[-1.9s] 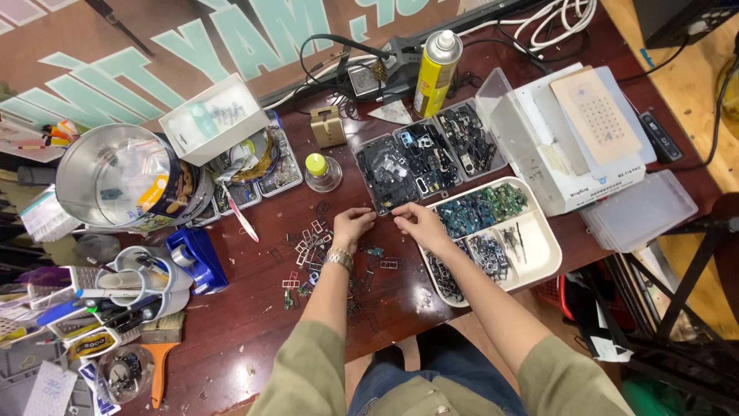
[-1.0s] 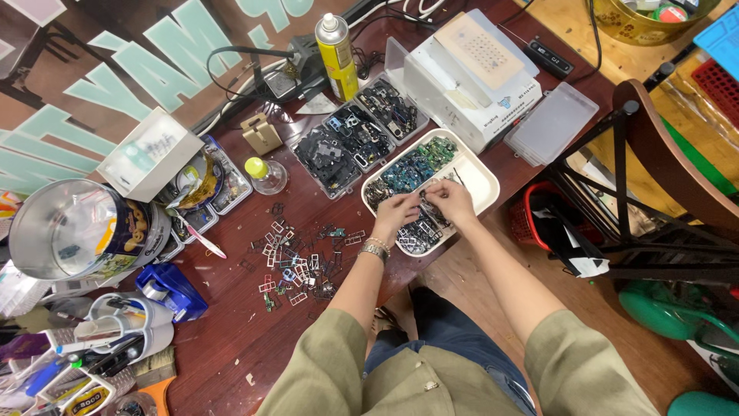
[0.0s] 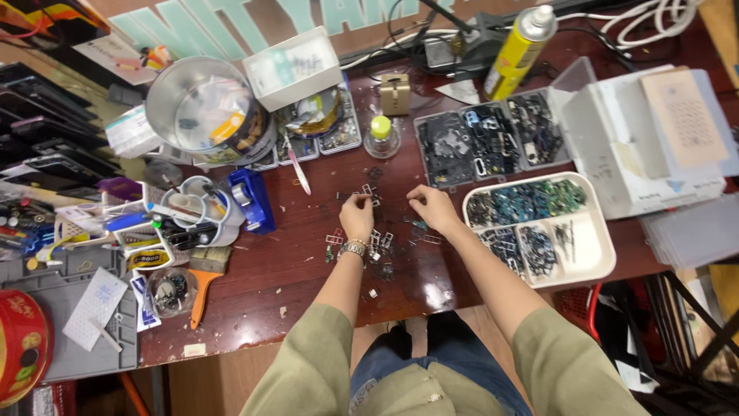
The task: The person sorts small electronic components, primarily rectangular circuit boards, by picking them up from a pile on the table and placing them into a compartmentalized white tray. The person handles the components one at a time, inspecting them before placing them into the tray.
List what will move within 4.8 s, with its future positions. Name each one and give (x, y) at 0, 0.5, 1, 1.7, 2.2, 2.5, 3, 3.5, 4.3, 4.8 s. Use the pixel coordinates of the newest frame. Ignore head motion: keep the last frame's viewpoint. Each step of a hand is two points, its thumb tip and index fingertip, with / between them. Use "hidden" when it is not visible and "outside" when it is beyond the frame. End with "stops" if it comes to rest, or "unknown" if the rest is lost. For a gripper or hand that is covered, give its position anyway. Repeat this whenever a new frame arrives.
small black phone parts: hidden hidden (398, 182) (396, 205) (424, 212) (479, 226) (558, 251) (523, 214) (493, 203) hidden
left hand: (368, 198)/(367, 196) (362, 184)/(358, 181) (373, 186)/(368, 178) (366, 202)/(365, 199) (418, 214)/(418, 212) (472, 229)/(472, 227) (530, 249)/(530, 248) (504, 229)/(506, 228) (469, 206)/(473, 206) (487, 178)/(488, 173)
right hand: (412, 202)/(411, 197) (378, 174)/(380, 160) (399, 187)/(394, 177) (396, 210)/(399, 204) (429, 216)/(426, 212) (482, 235)/(479, 228) (554, 258)/(557, 249) (527, 217)/(524, 211) (494, 208)/(501, 201) (517, 167)/(518, 168)

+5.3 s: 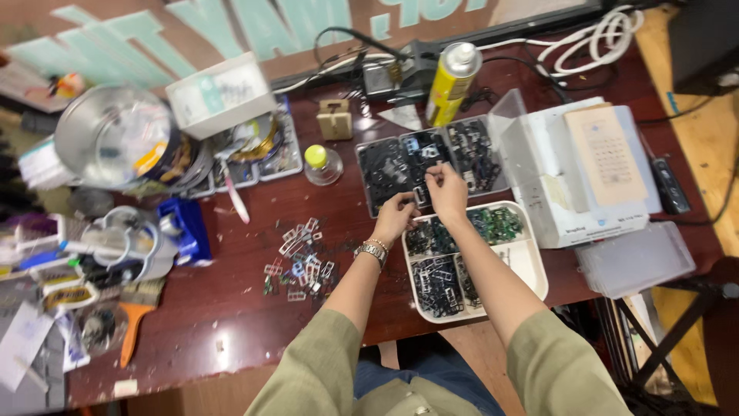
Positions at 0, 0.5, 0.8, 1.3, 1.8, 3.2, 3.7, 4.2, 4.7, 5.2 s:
tiny metal component: hidden hidden hidden hidden (335, 295) (356, 315) (355, 302) (395, 288) (432, 290) hidden
left hand: (412, 203)/(412, 192) (291, 246)/(292, 242) (290, 278)/(286, 275) (307, 319)/(296, 308) (319, 323)/(315, 316) (352, 311)/(353, 298) (352, 303)/(348, 297) (388, 292)/(391, 288) (428, 295)/(424, 285) (365, 261)/(371, 256)
right hand: (428, 174)/(431, 171) (325, 251)/(325, 245) (316, 295)/(312, 282) (321, 317)/(321, 300) (335, 301)/(339, 291) (356, 326)/(363, 316) (356, 320)/(360, 313) (397, 290)/(402, 281) (440, 291)/(444, 282) (418, 275)/(423, 265)

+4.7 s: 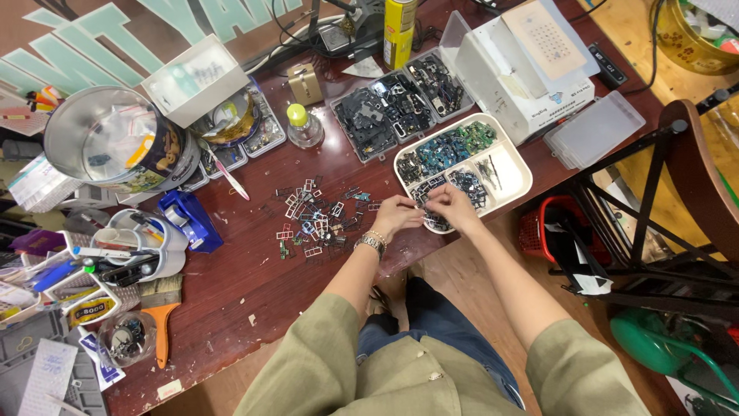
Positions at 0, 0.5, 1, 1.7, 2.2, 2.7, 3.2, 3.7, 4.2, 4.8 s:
small teal circuit board: (361, 196) (361, 202) (382, 180) hidden hidden hidden hidden hidden hidden hidden
silver SIM card tray: hidden hidden hidden hidden hidden (322, 211) (329, 215) (345, 201) (422, 189) (439, 195)
left hand: (419, 210)/(414, 204) (355, 199)/(359, 193) (382, 179)/(380, 177) (337, 177)/(336, 174) (300, 215)/(299, 214) (320, 216)/(313, 217) (324, 218)/(317, 215) (344, 192)/(346, 190) (414, 183)/(417, 179) (433, 185)/(435, 186)
right hand: (429, 203)/(430, 196) (406, 191)/(407, 182) (387, 177)/(386, 171) (360, 170)/(359, 162) (320, 208)/(319, 201) (329, 206)/(328, 200) (335, 210)/(333, 204) (349, 201)/(350, 204) (429, 191)/(430, 190) (444, 197)/(444, 198)

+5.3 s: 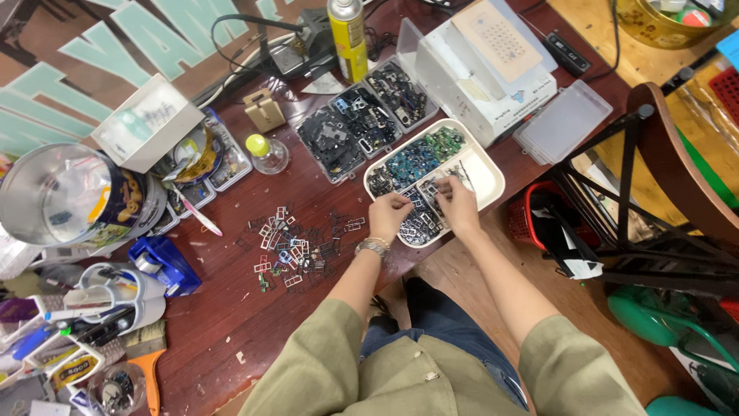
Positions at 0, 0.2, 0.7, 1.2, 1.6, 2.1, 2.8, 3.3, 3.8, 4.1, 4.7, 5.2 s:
dark SIM card tray: hidden hidden hidden hidden hidden (309, 232) (388, 200) (435, 189) hidden hidden hidden hidden
white SIM card tray: hidden hidden hidden hidden hidden hidden hidden hidden hidden hidden (285, 243) (292, 226)
left hand: (413, 205)/(407, 201) (399, 206)/(393, 204) (280, 238)/(278, 237) (274, 242)/(271, 239) (306, 235)/(298, 226) (306, 235)/(300, 232) (383, 203)/(383, 199) (409, 198)/(410, 191) (288, 232)/(287, 230) (265, 252)/(261, 247) (271, 251)/(263, 240) (283, 225)/(285, 222)
right hand: (438, 195)/(439, 184) (416, 195)/(415, 185) (318, 235)/(315, 228) (308, 229)/(310, 222) (319, 226)/(314, 219) (319, 232)/(317, 224) (392, 204)/(389, 201) (433, 195)/(439, 181) (323, 228)/(319, 220) (298, 252)/(285, 247) (294, 245)/(293, 236) (299, 224)/(296, 223)

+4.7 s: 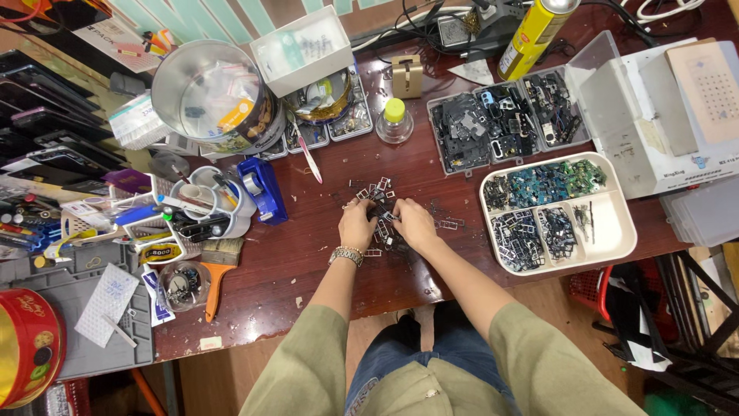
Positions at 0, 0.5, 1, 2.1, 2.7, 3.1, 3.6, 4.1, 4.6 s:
white SIM card tray: (388, 216) (404, 204) (475, 216) hidden hidden hidden hidden hidden hidden
silver SIM card tray: hidden hidden hidden hidden hidden hidden (389, 191) (403, 189) (484, 206)
left hand: (376, 219)/(373, 205) (396, 199)/(398, 196) (473, 209)/(474, 207) (510, 248)/(524, 237) (429, 207)/(428, 200) (356, 202)/(346, 197) (360, 202)/(353, 200) (399, 197)/(402, 192) (476, 214)/(478, 208)
right hand: (396, 222)/(399, 213) (413, 205)/(408, 202) (497, 218)/(496, 208) (565, 226)/(566, 218) (487, 217)/(493, 212) (401, 209)/(402, 201) (387, 200)/(393, 194) (409, 192)/(406, 188) (488, 200)/(483, 200)

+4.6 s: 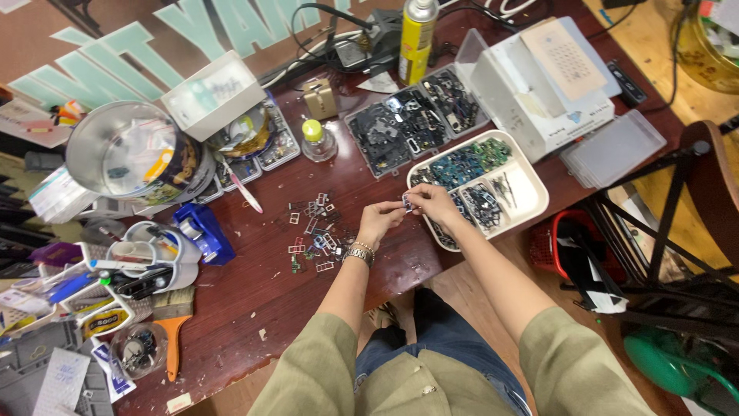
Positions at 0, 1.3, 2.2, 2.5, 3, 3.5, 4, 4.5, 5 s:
dark SIM card tray: hidden hidden (325, 224) (351, 208) (426, 204) (452, 213) hidden hidden hidden
small light blue frame piece: hidden hidden hidden hidden (315, 242) (315, 242) (315, 242) (321, 232) (326, 222)
left hand: (403, 211)/(405, 205) (295, 239)/(294, 237) (314, 231)/(310, 227) (344, 215)/(345, 212) (421, 210)/(422, 206) (437, 214)/(440, 209) (394, 209)/(398, 205) (311, 244)/(304, 235) (315, 223)/(319, 222)
right hand: (409, 196)/(405, 197) (339, 231)/(339, 222) (337, 223)/(338, 220) (358, 208)/(358, 206) (428, 201)/(429, 201) (458, 222)/(452, 207) (415, 212)/(413, 202) (338, 234)/(336, 226) (329, 221)/(324, 215)

